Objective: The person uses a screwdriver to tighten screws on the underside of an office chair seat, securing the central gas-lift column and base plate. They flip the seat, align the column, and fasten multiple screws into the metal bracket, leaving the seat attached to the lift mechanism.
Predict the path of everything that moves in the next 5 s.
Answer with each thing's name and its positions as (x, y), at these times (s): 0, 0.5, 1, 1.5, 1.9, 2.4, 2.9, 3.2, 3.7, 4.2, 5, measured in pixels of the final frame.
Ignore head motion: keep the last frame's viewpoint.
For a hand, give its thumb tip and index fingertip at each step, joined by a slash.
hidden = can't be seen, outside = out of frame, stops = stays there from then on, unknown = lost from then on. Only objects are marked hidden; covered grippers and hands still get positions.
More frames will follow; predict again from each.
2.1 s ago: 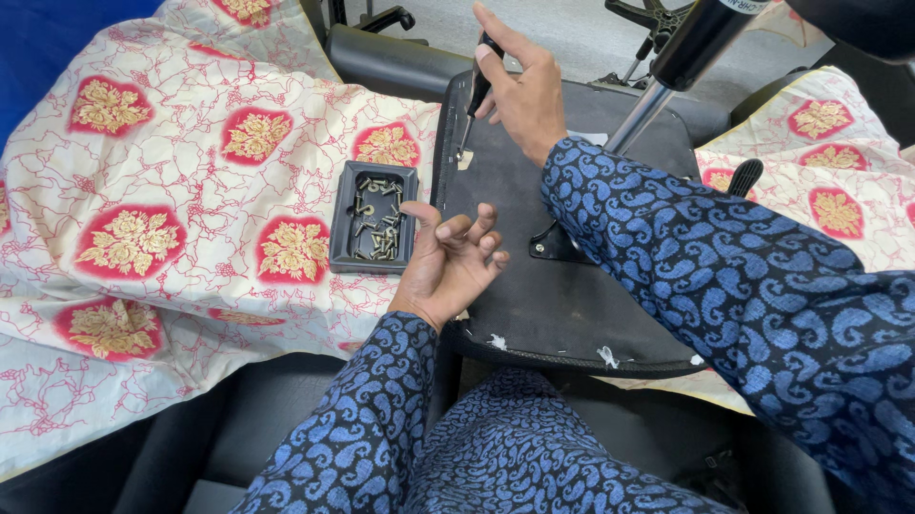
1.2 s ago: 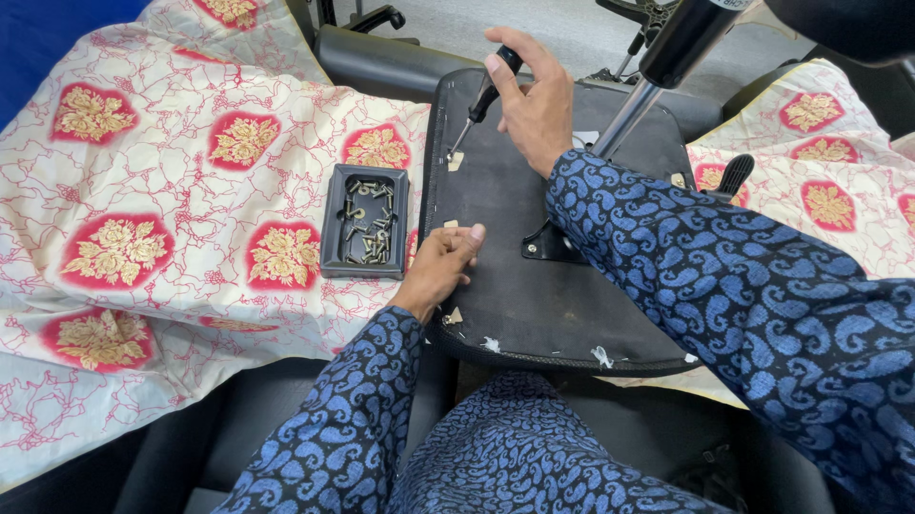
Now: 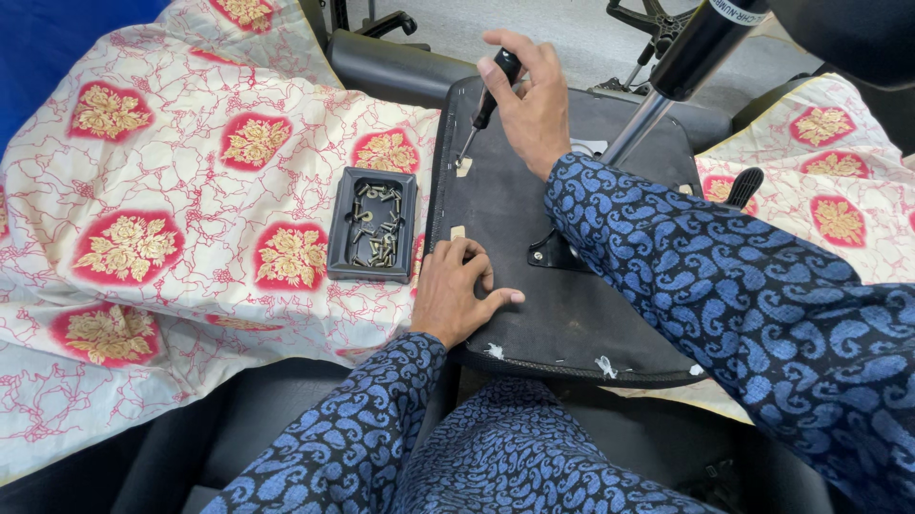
left hand: (519, 300)/(479, 292) (515, 298)/(491, 275) (510, 293)/(489, 275) (509, 291)/(488, 275) (508, 290)/(487, 274) stops
right hand: (482, 58)/(487, 35) (487, 61)/(494, 34) (492, 56)/(493, 27) (494, 56)/(493, 15) (506, 59)/(503, 9) (508, 56)/(504, 10) (496, 48)/(494, 14) (503, 60)/(504, 19) (500, 58)/(500, 13) (506, 59)/(504, 16) (498, 51)/(497, 22)

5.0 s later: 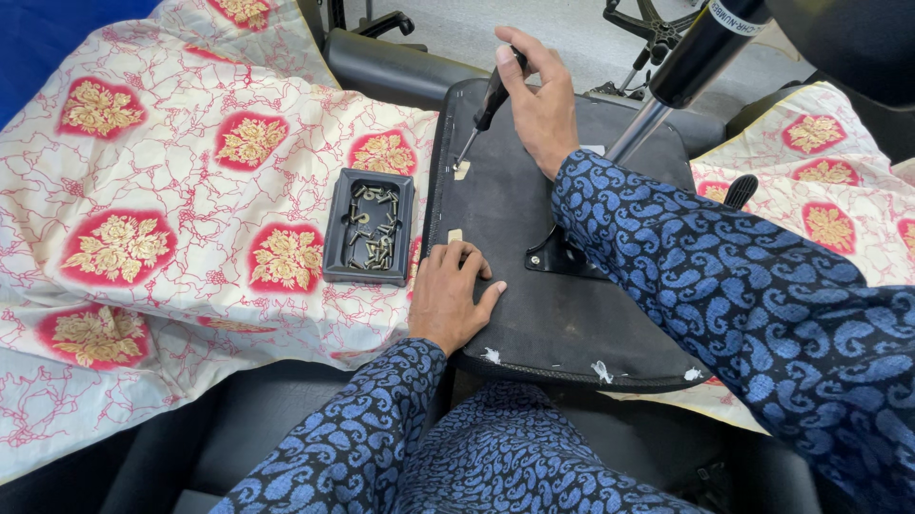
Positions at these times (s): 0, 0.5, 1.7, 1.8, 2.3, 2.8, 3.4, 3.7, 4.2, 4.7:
right hand: (497, 53)/(496, 25) (500, 61)/(500, 26) (517, 73)/(517, 35) (521, 72)/(522, 27) (530, 75)/(532, 37) (525, 77)/(525, 36) (518, 82)/(524, 38) (510, 65)/(509, 39) (508, 72)/(507, 40) (504, 86)/(512, 52)

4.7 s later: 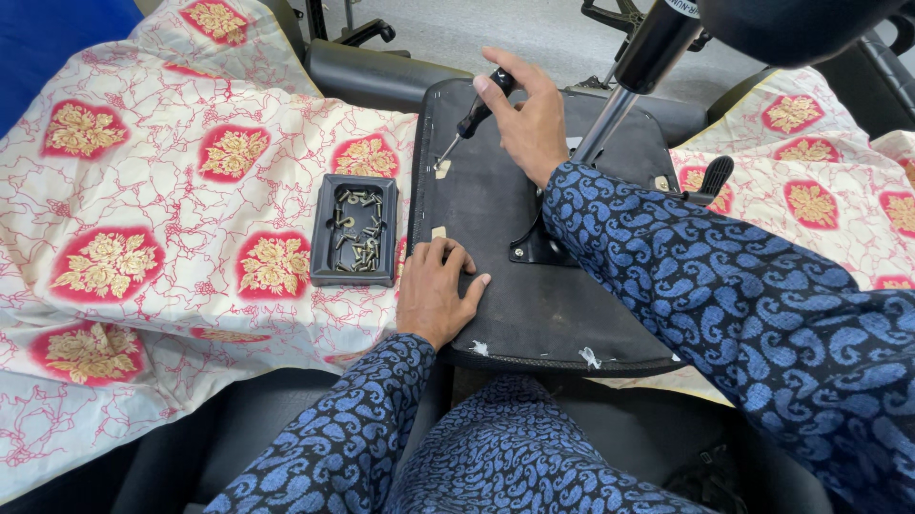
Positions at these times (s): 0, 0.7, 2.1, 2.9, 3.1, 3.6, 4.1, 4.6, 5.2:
black-handled screwdriver: (470, 121) (481, 132) (732, 262) (707, 269) (722, 261) (738, 249) stops
office chair seat with gas-lift column and base: (562, 216) (562, 216) (562, 216) (562, 216) (562, 216) (562, 216) (572, 188) (577, 180) (576, 181)
left hand: (485, 280)/(466, 271) (486, 279)/(467, 271) (468, 280)/(450, 276) (474, 277)/(453, 273) (501, 229)/(477, 224) (635, 105)/(582, 76) (655, 56)/(613, 32) (656, 53)/(634, 30) (653, 22)/outside
right hand: (480, 83)/(486, 48) (489, 104)/(504, 102) (744, 296)/(727, 286) (711, 296)/(716, 307) (727, 266)/(737, 268) (597, 237)/(628, 212) (554, 216)/(590, 185) (560, 197)/(591, 178) (591, 176)/(631, 149)

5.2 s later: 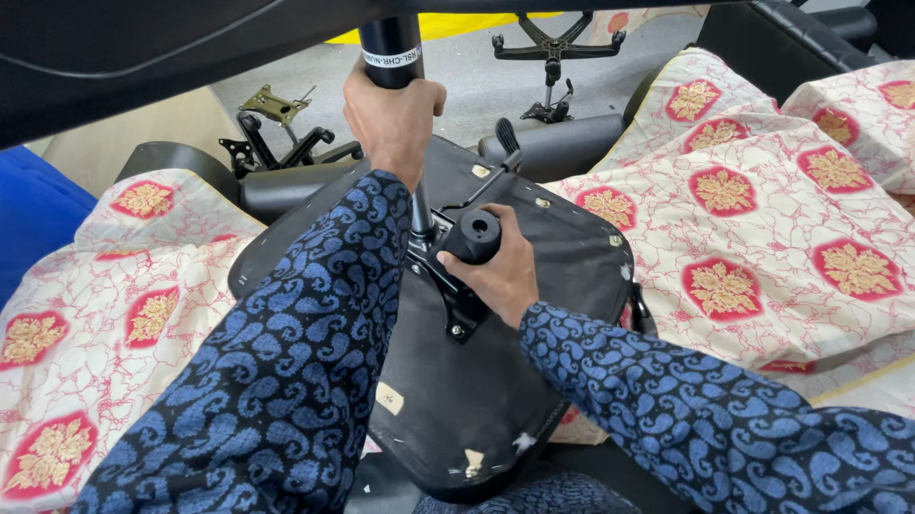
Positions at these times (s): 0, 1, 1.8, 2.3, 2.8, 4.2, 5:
left hand: (434, 99)/(411, 80) (417, 117)/(395, 102) (436, 144)/(408, 125) (439, 137)/(408, 120) (349, 284)/(301, 277) (369, 340)/(303, 331) (365, 350)/(301, 333)
right hand: (446, 257)/(484, 213) (423, 185)/(449, 148) (394, 181)/(398, 149) (492, 240)/(504, 212) (471, 242)/(498, 198) (385, 189)/(403, 200) (521, 285)/(532, 260)

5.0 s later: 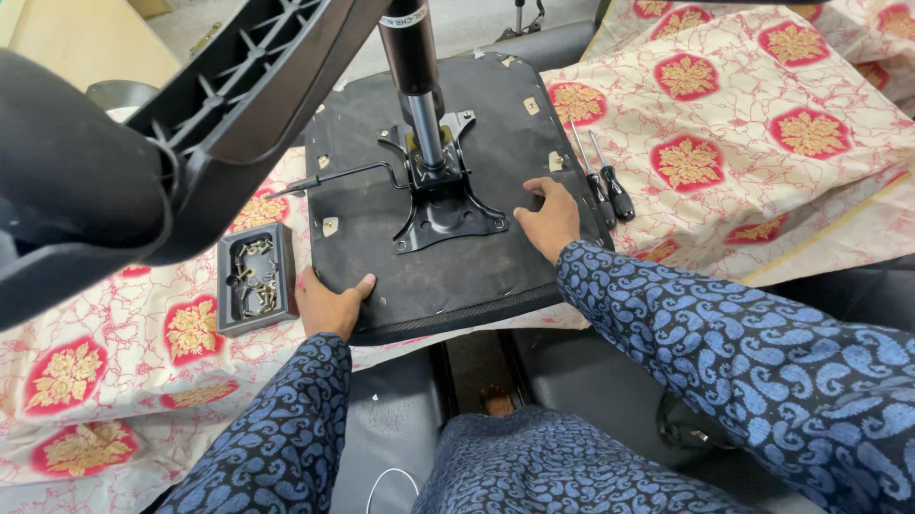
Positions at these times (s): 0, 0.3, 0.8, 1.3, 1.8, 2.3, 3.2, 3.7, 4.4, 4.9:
left hand: (371, 280)/(308, 268) (366, 276)/(303, 267) (357, 273)/(293, 269) (404, 273)/(374, 248) (416, 276)/(389, 248) (412, 275)/(391, 247) (412, 275)/(391, 247) (414, 275)/(390, 248) (421, 288)/(391, 249) (394, 302)/(367, 272)
right hand: (519, 210)/(529, 186) (518, 219)/(525, 194) (541, 216)/(569, 191) (496, 243)/(510, 207) (500, 246)/(505, 219) (499, 245)/(507, 220) (500, 244)/(507, 220) (501, 243)/(507, 218) (487, 236)/(489, 205) (394, 247)/(390, 227)

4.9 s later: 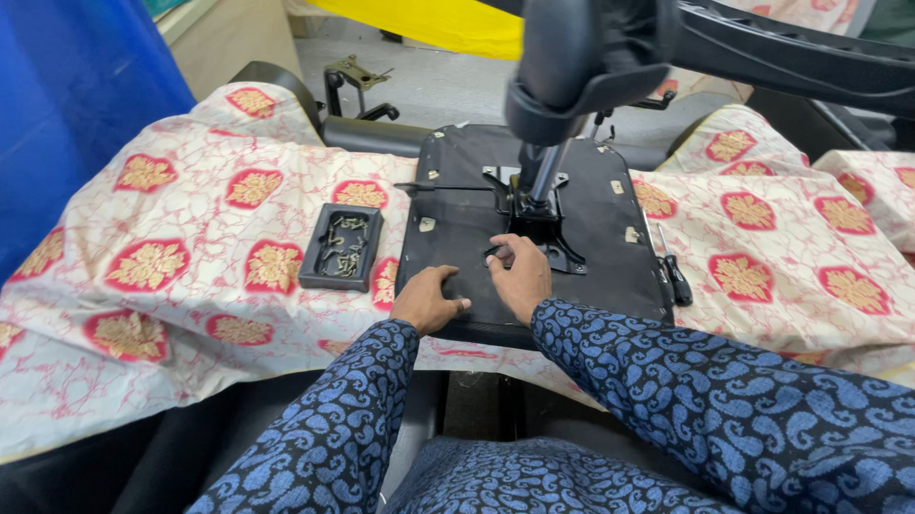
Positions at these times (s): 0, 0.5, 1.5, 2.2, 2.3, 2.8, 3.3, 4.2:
small metal screw: hidden hidden hidden hidden hidden hidden (418, 234) (487, 237)
left hand: (466, 304)/(452, 270) (402, 267)/(391, 253) (384, 263)/(383, 241) (392, 267)/(396, 258) (396, 267)/(395, 258) (409, 267)/(409, 257) (418, 233)/(418, 230) (486, 242)/(480, 228)
right hand: (491, 260)/(495, 243) (432, 257)/(434, 239) (431, 284)/(409, 272) (438, 266)/(422, 247) (438, 265)/(423, 247) (436, 263)/(422, 244) (439, 236)/(433, 227) (494, 234)/(491, 231)

